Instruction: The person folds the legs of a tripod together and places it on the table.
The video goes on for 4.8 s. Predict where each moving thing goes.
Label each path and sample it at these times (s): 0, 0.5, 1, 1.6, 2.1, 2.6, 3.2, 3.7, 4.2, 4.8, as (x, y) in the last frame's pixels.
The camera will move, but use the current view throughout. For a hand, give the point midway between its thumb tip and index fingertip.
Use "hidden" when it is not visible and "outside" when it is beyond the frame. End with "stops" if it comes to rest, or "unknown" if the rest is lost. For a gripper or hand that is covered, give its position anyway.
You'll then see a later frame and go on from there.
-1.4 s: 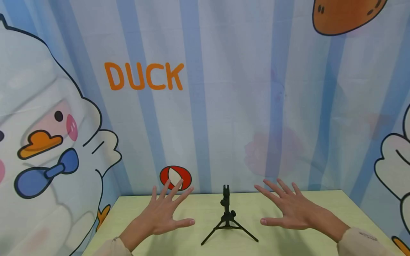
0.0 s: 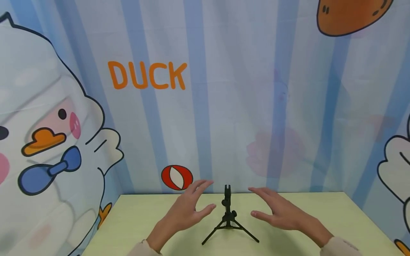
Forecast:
left hand: (214, 188) (224, 188) (229, 188) stops
right hand: (246, 194) (238, 207) (236, 216) (236, 218) (236, 218) (236, 218) (237, 217) (236, 217) (235, 217) (234, 221)

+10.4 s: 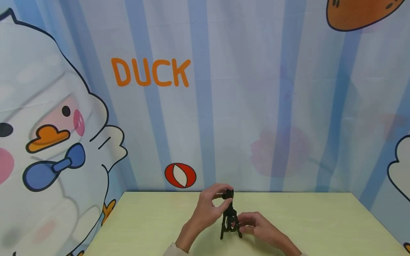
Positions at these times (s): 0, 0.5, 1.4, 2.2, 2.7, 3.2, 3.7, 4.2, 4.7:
right hand: (233, 218) (232, 220) (232, 221) (231, 220) (232, 220) (236, 208) (235, 212) (234, 218) (233, 218)

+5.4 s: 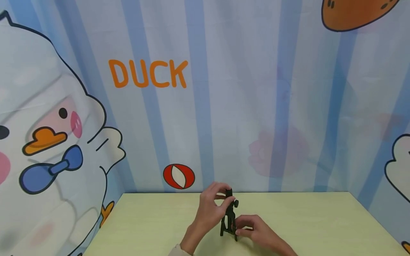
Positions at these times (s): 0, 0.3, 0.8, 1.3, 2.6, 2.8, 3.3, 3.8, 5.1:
left hand: (231, 189) (229, 188) (229, 188) (228, 188) (230, 189) (230, 188) (231, 188) (231, 188) (216, 188)

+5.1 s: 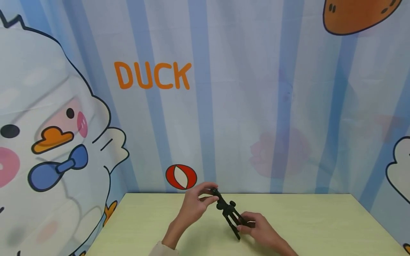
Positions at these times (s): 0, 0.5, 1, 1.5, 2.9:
black folding tripod: (229, 210) (231, 209) (232, 210) (232, 216) (232, 221)
left hand: (217, 188) (212, 192) (209, 200) (210, 209) (213, 214)
right hand: (234, 219) (240, 211) (245, 207) (246, 210) (246, 213)

